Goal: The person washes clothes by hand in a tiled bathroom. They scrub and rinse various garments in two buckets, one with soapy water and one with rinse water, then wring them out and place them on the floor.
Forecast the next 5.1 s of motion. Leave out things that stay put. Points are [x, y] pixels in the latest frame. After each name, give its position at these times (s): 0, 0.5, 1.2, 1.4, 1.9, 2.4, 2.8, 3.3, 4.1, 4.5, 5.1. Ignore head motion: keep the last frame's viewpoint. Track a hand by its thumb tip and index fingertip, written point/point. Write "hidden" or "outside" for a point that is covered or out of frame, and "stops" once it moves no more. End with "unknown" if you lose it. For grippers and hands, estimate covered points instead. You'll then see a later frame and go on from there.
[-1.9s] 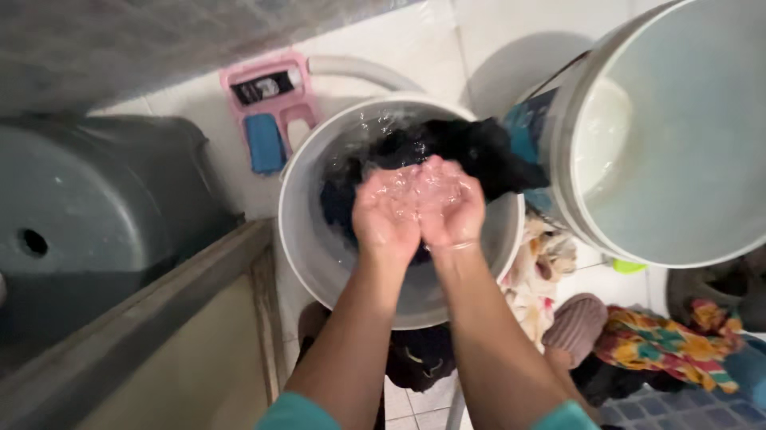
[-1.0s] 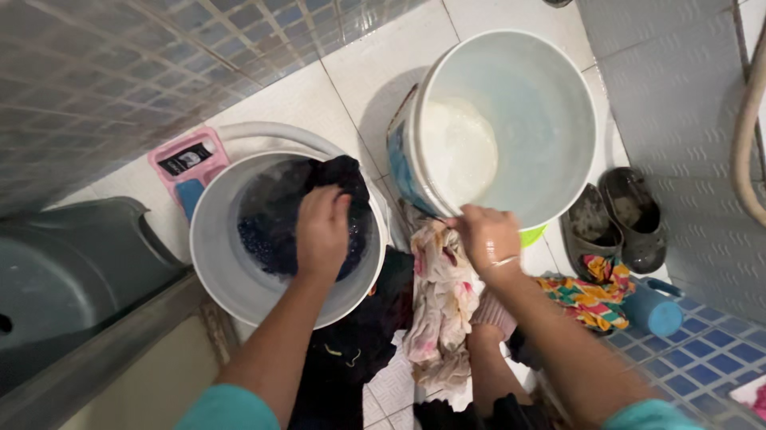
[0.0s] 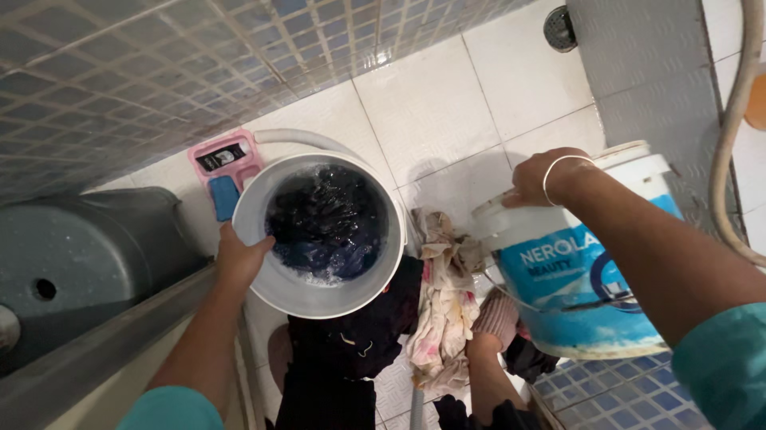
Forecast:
white Nerolac paint bucket with light blue label: [580, 257] [595, 259] [417, 126] [389, 130] [240, 205] [172, 214] [166, 227] [101, 235] [82, 237] [211, 243] [300, 219]
grey-white bucket with dark blue label: [318, 235] [322, 235] [299, 276] [299, 276] [299, 276] [391, 221] [399, 227] [389, 226] [414, 237] [507, 214] [540, 175]
left hand: [271, 239]/[237, 221] [271, 238]/[236, 218] [307, 233]/[304, 221] [263, 244]/[284, 238] [225, 340]/[223, 306] [210, 345]/[221, 316] [209, 345]/[193, 319] [174, 363]/[178, 332] [151, 397]/[144, 352] [228, 359]/[221, 338] [297, 294]/[290, 286]
right hand: [505, 205]/[531, 197] [532, 216]/[571, 209] [454, 302]/[450, 294] [427, 324]/[421, 316] [433, 250]/[473, 201] [441, 223]/[435, 232] [448, 209]/[474, 197] [445, 221]/[463, 225] [426, 267]/[441, 269] [546, 224]/[570, 239] [583, 175]/[597, 183]

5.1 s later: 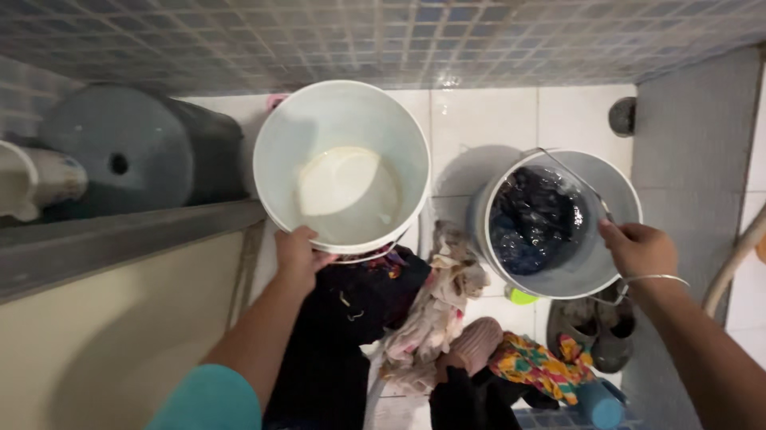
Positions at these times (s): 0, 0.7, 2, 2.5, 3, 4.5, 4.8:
white Nerolac paint bucket with light blue label: [342, 170] [337, 162] [378, 149] [366, 160] [388, 122] outside outside
grey-white bucket with dark blue label: [557, 225] [541, 238] stops
grey drain hose: [426, 227] [426, 227] [458, 273] [438, 245] stops
left hand: [314, 231]/[306, 225] [317, 232]/[309, 217] [335, 205]/[322, 192] [334, 231]/[333, 230] [349, 180]/[346, 185] [110, 211]/[179, 197] [130, 202]/[190, 187]
right hand: [605, 223]/[611, 237] [432, 236]/[432, 226] [438, 244]/[443, 237] [455, 260]/[456, 259] [465, 269]/[463, 270] unknown

